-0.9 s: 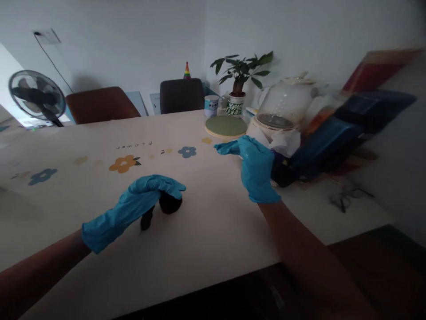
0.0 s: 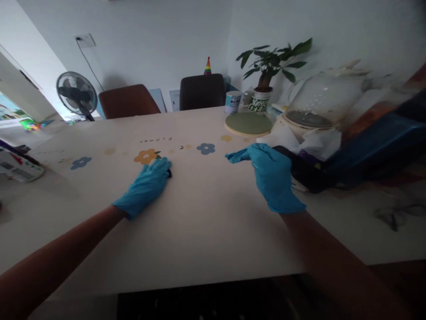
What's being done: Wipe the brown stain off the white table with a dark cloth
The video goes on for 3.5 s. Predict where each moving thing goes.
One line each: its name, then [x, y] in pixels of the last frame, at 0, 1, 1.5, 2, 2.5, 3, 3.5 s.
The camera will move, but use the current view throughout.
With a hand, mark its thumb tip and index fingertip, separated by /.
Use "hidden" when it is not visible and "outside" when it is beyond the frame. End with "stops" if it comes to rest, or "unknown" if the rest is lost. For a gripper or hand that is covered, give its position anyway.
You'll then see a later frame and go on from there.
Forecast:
black cloth: [168, 173] [226, 206] [165, 203] [97, 181] [162, 204] [230, 207] [165, 185]
left hand: [163, 173]/[168, 164] [240, 209]/[246, 191] [158, 207]/[169, 191] [92, 179]/[98, 170] [156, 207]/[163, 192] [234, 216]/[244, 202] [159, 165]/[174, 163]
right hand: [242, 146]/[236, 163] [242, 156]/[229, 167] [240, 156]/[231, 167] [243, 158]/[228, 166] [240, 159]/[226, 169] [243, 156]/[231, 166] [240, 156]/[230, 167]

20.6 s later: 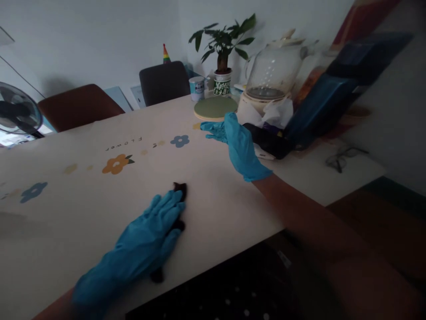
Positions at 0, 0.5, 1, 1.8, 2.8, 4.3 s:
black cloth: [172, 224] [165, 222] [159, 220] [215, 194] [210, 193] [185, 178]
right hand: [224, 102]/[210, 123] [219, 104]/[204, 126] [220, 100]/[206, 117] [230, 96]/[210, 122] [229, 95]/[209, 122] [222, 103]/[201, 130]

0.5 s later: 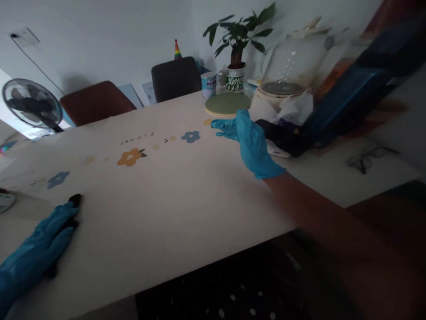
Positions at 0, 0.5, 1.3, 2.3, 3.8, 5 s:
black cloth: [176, 214] [170, 212] [225, 190] [220, 189] [195, 174] [75, 201]
right hand: [235, 99]/[217, 122] [235, 95]/[219, 112] [246, 91]/[223, 117] [247, 89]/[223, 117] [239, 97]/[214, 125] [233, 100]/[215, 129]

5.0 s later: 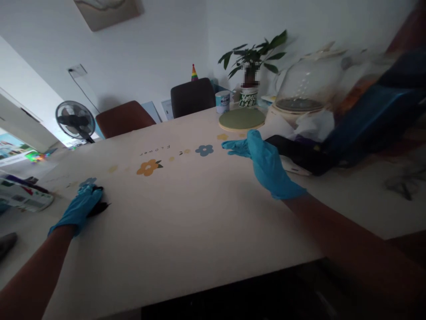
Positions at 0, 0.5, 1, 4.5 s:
black cloth: [97, 205] [164, 206] [247, 207] [122, 202]
right hand: [246, 121]/[228, 145] [240, 127]/[223, 148] unknown

